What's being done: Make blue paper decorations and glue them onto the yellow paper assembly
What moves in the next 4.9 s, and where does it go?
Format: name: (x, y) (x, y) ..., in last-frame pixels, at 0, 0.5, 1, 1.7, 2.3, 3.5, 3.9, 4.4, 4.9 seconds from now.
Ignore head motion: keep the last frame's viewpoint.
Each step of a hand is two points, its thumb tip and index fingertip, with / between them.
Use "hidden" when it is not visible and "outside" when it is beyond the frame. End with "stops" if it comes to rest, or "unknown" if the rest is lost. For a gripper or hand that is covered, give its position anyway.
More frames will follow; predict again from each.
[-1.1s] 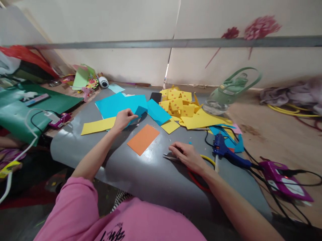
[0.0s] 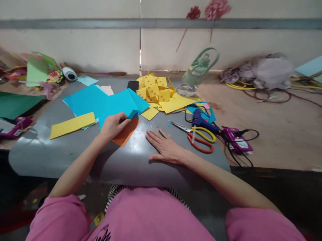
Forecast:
large blue paper sheet: (118, 109) (130, 120) (133, 120) (134, 126) (133, 129) (133, 129) (133, 128) (131, 130) (148, 122)
left hand: (129, 119)/(126, 122) (147, 138)/(144, 139) (122, 137)/(123, 141) (157, 153)/(158, 151) (151, 180)/(154, 177) (139, 148)/(139, 159) (136, 160)/(137, 144) (135, 155)/(132, 149) (118, 136)/(109, 119)
right hand: (151, 157)/(147, 134) (153, 135)/(150, 132) (163, 119)/(160, 122) (157, 151)/(164, 154) (153, 174)/(163, 175) (150, 148)/(150, 150) (154, 139)/(157, 151) (153, 149)/(150, 146) (168, 129)/(164, 128)

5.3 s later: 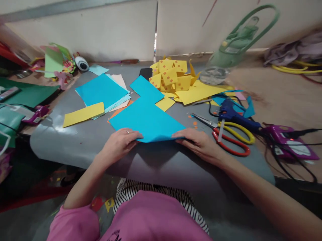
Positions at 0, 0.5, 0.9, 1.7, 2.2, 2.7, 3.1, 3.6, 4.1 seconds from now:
large blue paper sheet: (146, 123) (149, 122) (148, 123) (149, 125) (148, 126) (150, 125) (147, 125) (148, 126) (150, 128)
left hand: (137, 139)/(141, 135) (134, 123)/(126, 128) (134, 121)/(130, 125) (137, 121)/(131, 123) (137, 121)/(131, 124) (135, 122)/(130, 124) (135, 121)/(129, 124) (135, 121)/(130, 124) (140, 121)/(149, 121)
right hand: (178, 140)/(172, 139) (183, 136)/(187, 142) (183, 139)/(189, 145) (184, 141)/(189, 146) (185, 144)/(190, 149) (185, 147)/(183, 135) (184, 150)/(181, 148) (183, 152)/(180, 151) (183, 152)/(180, 151)

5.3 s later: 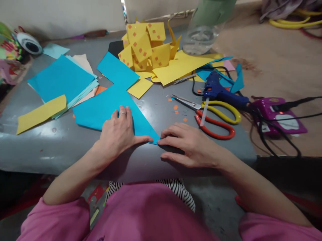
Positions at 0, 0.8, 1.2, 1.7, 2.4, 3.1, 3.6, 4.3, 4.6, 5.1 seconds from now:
large blue paper sheet: (112, 110) (114, 109) (110, 111) (116, 110) (114, 117) (59, 16) (118, 126) (137, 139) (133, 115) (136, 108)
left hand: (149, 135)/(128, 106) (149, 136)/(127, 106) (152, 135)/(127, 106) (144, 132)/(121, 105) (94, 138)/(97, 119) (42, 63)/(70, 74) unknown
right hand: (161, 155)/(159, 144) (164, 167)/(163, 146) (157, 160)/(155, 138) (154, 153)/(146, 138) (154, 152)/(151, 144) (74, 24)/(109, 22) (91, 108)/(140, 105) (121, 103)/(135, 103) (133, 80)/(139, 82) (143, 1)/(157, 6)

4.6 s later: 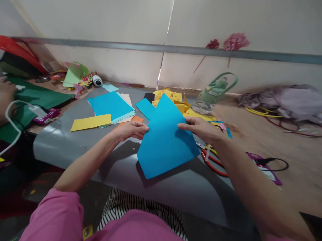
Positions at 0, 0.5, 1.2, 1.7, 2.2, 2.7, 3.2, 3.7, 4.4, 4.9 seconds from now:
large blue paper sheet: (166, 141) (172, 137) (192, 112) (195, 117) (203, 138) (154, 140) (155, 136) (154, 147) (152, 147) (159, 101)
left hand: (152, 129)/(146, 132) (151, 132)/(144, 136) (142, 110)/(137, 120) (145, 118)/(141, 122) (130, 101)/(126, 113) (142, 164)/(152, 156) (131, 135)/(132, 129) (134, 136)/(131, 120) (134, 132)/(129, 118) (131, 101)/(129, 101)
right hand: (175, 124)/(172, 124) (187, 100)/(189, 100) (226, 74)/(230, 76) (233, 82)/(238, 86) (208, 142)/(204, 142) (177, 160)/(167, 163) (176, 152)/(168, 143) (162, 135)/(166, 127) (158, 141)/(158, 141) (181, 106)/(178, 105)

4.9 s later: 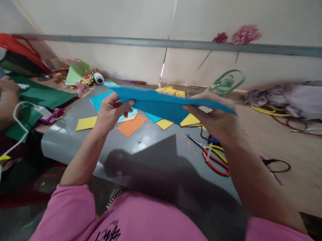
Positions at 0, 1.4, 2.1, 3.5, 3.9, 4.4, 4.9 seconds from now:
large blue paper sheet: (161, 104) (158, 139) (157, 140) (158, 139) stops
left hand: (133, 104)/(131, 103) (135, 142)/(130, 146) (135, 144)/(129, 147) (134, 142)/(133, 137) (140, 148)/(155, 149) (140, 149)/(156, 150) (142, 149)/(157, 151)
right hand: (183, 109)/(180, 108) (170, 144)/(176, 152) (169, 145)/(176, 152) (168, 144)/(176, 149) (168, 144)/(175, 149) (169, 145)/(175, 145) (158, 161)/(158, 150)

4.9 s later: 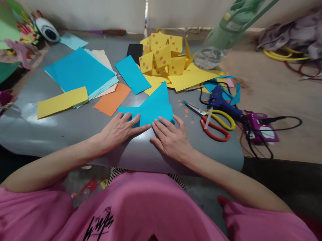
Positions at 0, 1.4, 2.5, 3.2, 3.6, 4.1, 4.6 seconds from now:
large blue paper sheet: (151, 110) (149, 112) (149, 107) (152, 99) (135, 98) (123, 84) (134, 113)
left hand: (131, 127)/(150, 126) (146, 148)/(143, 123) (131, 102)/(128, 102) (144, 76)/(141, 82) (134, 76)/(128, 81) (118, 68)/(116, 82) (141, 114)/(142, 118)
right hand: (151, 137)/(150, 125) (162, 136)/(164, 125) (165, 90)/(167, 94) (180, 80)/(180, 88) (183, 98)/(183, 104) (177, 121)/(177, 125) (196, 121)/(197, 121)

